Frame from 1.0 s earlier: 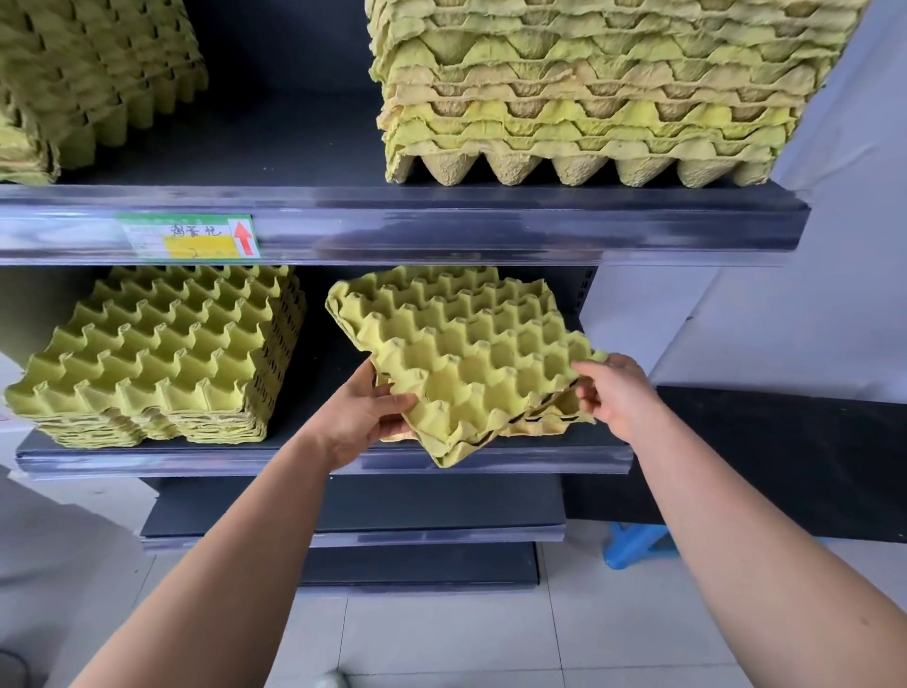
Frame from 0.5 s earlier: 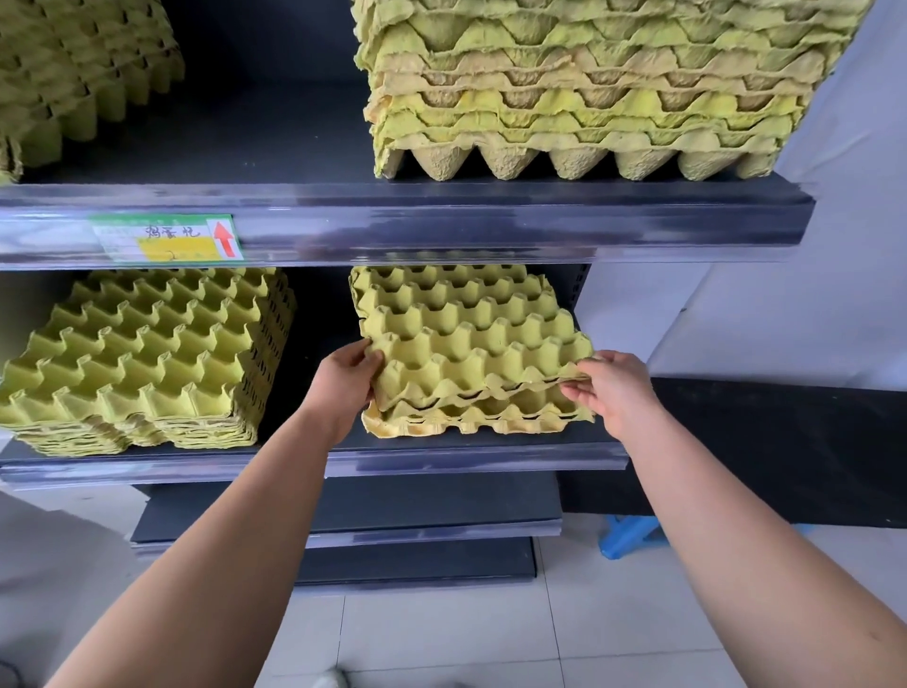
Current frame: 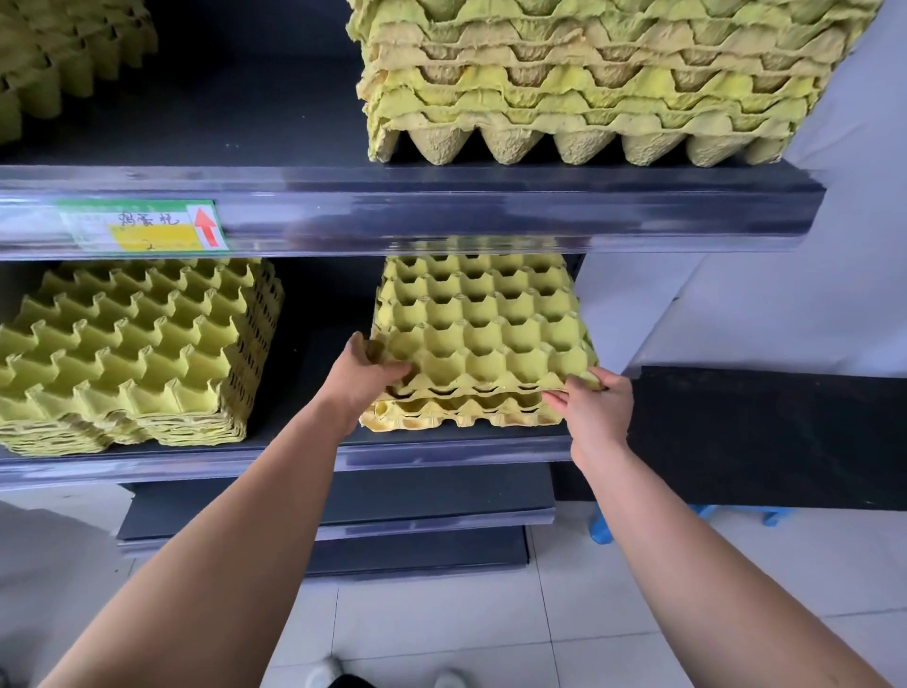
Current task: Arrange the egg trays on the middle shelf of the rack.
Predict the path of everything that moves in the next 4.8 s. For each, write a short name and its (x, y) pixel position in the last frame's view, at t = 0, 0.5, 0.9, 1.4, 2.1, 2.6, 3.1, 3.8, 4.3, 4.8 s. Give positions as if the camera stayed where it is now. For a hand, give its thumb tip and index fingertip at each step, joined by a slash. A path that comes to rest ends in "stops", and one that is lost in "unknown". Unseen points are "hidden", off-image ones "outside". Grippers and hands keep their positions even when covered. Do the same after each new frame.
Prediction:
small stack of yellow-green egg trays: (479, 323) (477, 334) (478, 332) (463, 326) (475, 326) (444, 336) (450, 359) (471, 329) (465, 343) (472, 347)
left hand: (417, 368)/(387, 353) (414, 381)/(397, 366) (412, 385)/(385, 369) (390, 377)/(376, 366) (431, 353)/(406, 384) (446, 378)/(402, 371) (377, 399)/(378, 377) (401, 358)/(395, 334) (405, 371)/(381, 349) (419, 410)/(389, 395)
right hand: (567, 381)/(585, 369) (571, 392)/(579, 400) (566, 392)/(567, 394) (548, 377)/(558, 374) (543, 390)/(550, 372) (514, 379)/(532, 381) (549, 349)/(573, 347) (578, 364)/(579, 353) (560, 372)/(561, 371) (536, 402)/(577, 370)

